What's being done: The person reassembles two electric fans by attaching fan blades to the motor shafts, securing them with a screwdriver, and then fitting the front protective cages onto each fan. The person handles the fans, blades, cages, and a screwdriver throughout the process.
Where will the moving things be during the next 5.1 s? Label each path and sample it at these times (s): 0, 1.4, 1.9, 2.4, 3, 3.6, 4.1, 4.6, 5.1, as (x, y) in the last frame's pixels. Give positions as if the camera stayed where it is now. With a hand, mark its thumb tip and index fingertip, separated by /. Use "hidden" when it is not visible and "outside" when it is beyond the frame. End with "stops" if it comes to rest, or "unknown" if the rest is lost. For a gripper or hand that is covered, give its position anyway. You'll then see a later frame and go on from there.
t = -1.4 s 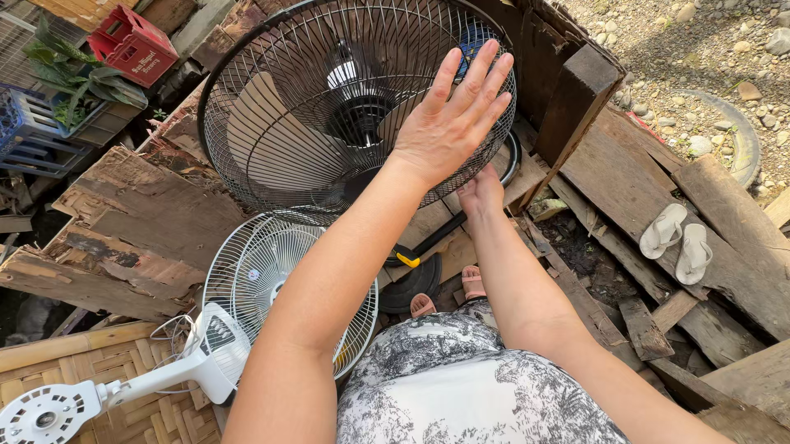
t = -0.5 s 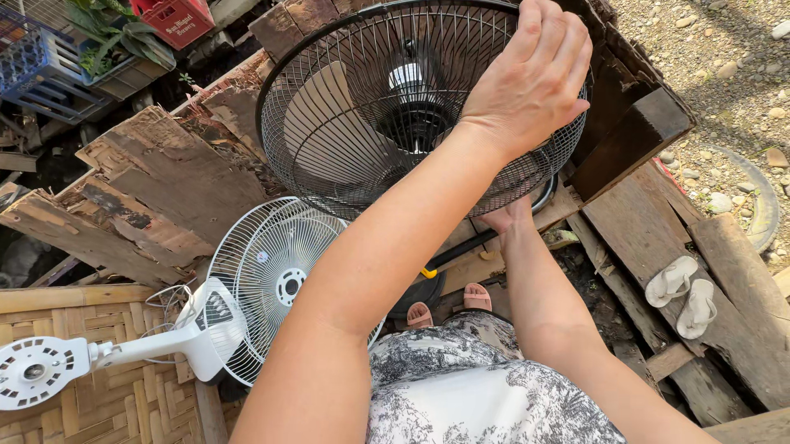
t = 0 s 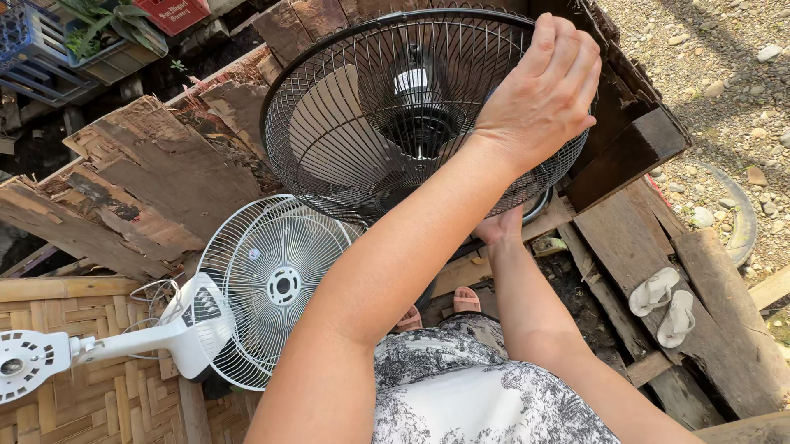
black floor fan with wire cage: (426, 120) (462, 180) stops
white rear fan grille: (284, 285) (284, 285) (284, 285) (284, 285) (309, 310) (308, 331) (292, 356) (226, 414) (166, 417)
left hand: (584, 113)/(580, 36) (389, 194)/(325, 150) (357, 277)/(305, 245) (382, 332)/(366, 317) (363, 365)/(361, 363) (368, 385)/(383, 383) (369, 415)/(347, 404) outside outside
right hand: (516, 178)/(487, 168) (567, 155)/(641, 83) (422, 254)/(442, 208) (385, 308)/(368, 269) (390, 296)/(397, 282) (389, 323)/(388, 327) (392, 367)/(389, 364) (326, 344)/(326, 338) (301, 395)/(277, 361)

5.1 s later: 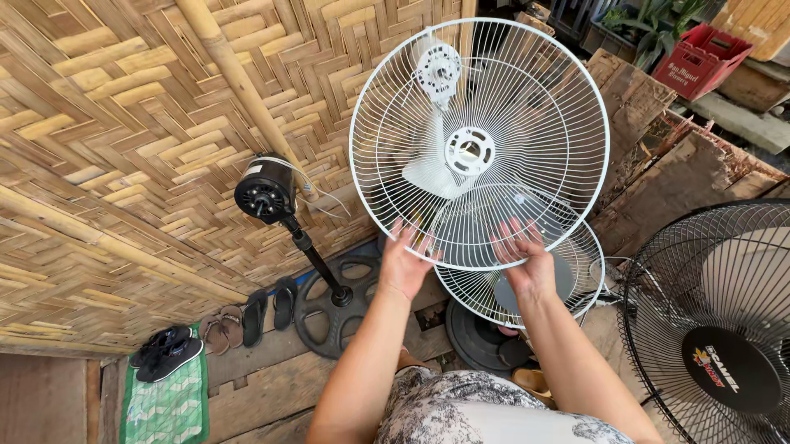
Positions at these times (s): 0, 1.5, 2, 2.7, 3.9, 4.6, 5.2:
white rear fan grille: (469, 150) (453, 92) (456, 80) (454, 91) (444, 88) (441, 91) (437, 101)
left hand: (404, 229)/(399, 217) (412, 180)/(395, 153) (412, 147)/(401, 125) (409, 141)/(397, 126) (407, 146)/(395, 125) (405, 149)/(398, 132) (408, 159)/(407, 171)
right hand: (517, 245)/(528, 222) (506, 176)/(509, 170) (482, 161)/(487, 156) (474, 163)/(482, 160) stops

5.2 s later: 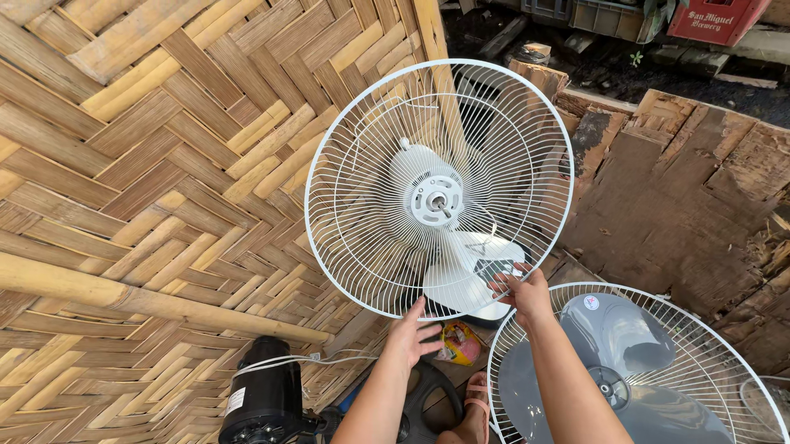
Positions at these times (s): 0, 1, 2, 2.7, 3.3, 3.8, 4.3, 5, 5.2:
white rear fan grille: (436, 200) (445, 200) (432, 184) (431, 177) (437, 176) (443, 189) (448, 189) (443, 194) (442, 194)
grey three-blade fan propeller: (606, 388) (606, 388) (606, 388) (602, 374) (601, 378) (605, 351) (623, 353) (648, 353) (672, 368)
left hand: (422, 302)/(426, 307) (432, 208)/(454, 194) (423, 194)/(447, 182) (418, 181)/(445, 178) (425, 186)/(455, 171) (440, 194)/(458, 173) (438, 197)/(450, 178) (441, 233)/(453, 222) (507, 292)/(516, 286)
right hand: (509, 274)/(516, 265) (517, 263)/(523, 257) (533, 323)/(539, 314) (634, 395)/(642, 368) (620, 384)/(637, 390) (626, 361)/(638, 369) (645, 363)/(654, 372) (672, 364)/(680, 374) (696, 382)/(699, 393)

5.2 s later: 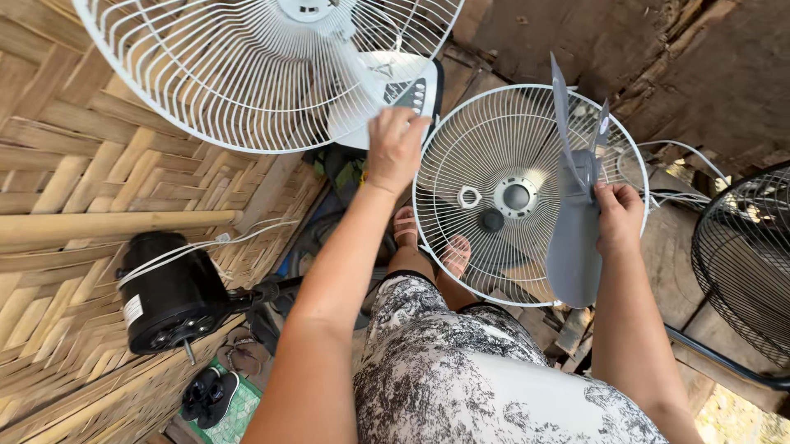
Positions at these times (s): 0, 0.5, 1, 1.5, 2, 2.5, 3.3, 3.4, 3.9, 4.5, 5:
white rear fan grille: (302, 12) (302, 12) (302, 12) (302, 12) outside outside stops
grey three-blade fan propeller: (580, 176) (571, 186) (496, 174) (496, 163) stops
white plastic lock nut: (469, 197) (446, 194) (426, 190) (415, 159) (365, 97) (314, 19) outside outside outside outside outside
left hand: (416, 134)/(426, 124) (481, 193)/(487, 186) (433, 194)/(425, 186) (429, 167)/(411, 143) (301, 82)/(285, 47) (274, 22)/outside (271, 10)/outside (267, 13)/outside (263, 6)/outside (268, 9)/outside (262, 8)/outside
right hand: (599, 184)/(601, 193) (592, 199)/(598, 205) (504, 194)/(517, 192) (423, 187)/(416, 144) (360, 122)/(368, 75) (314, 49)/outside (284, 25)/outside (283, 24)/outside (282, 19)/outside (277, 15)/outside (285, 18)/outside

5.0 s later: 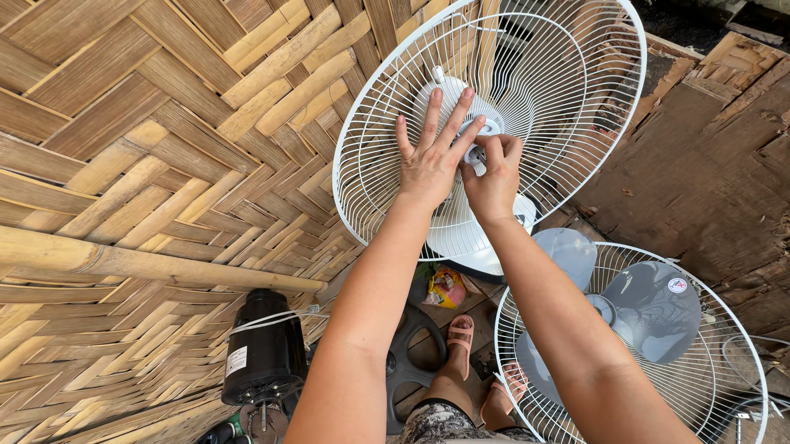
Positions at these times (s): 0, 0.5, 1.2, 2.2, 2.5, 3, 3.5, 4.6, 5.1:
right hand: (463, 164)/(478, 138) (458, 163)/(495, 133) (459, 172)/(492, 128) (460, 172)/(489, 137) (464, 165)/(484, 172) (472, 165)/(491, 151) (465, 182)/(487, 155) (469, 182)/(498, 148) (470, 180)/(498, 143)

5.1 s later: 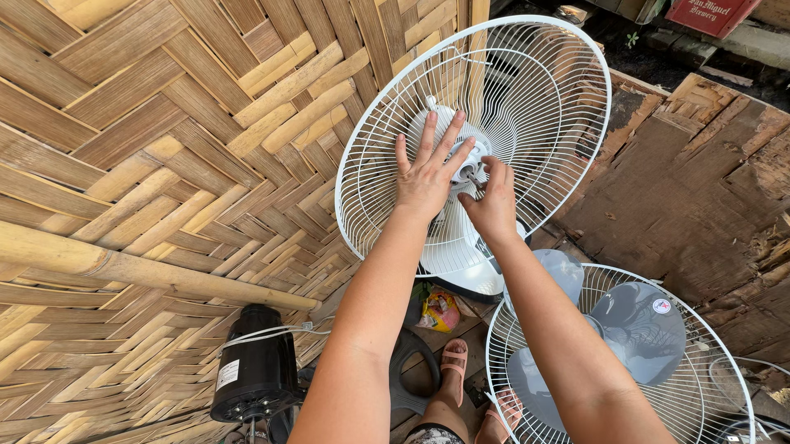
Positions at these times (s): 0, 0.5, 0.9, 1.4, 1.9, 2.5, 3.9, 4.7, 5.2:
right hand: (461, 197)/(486, 163) (456, 193)/(477, 156) (458, 196)/(481, 158) (458, 193)/(479, 159) (458, 172)/(482, 171) (476, 161)/(468, 183) (469, 162)/(484, 177) (460, 174)/(477, 172) (468, 156)/(475, 187)

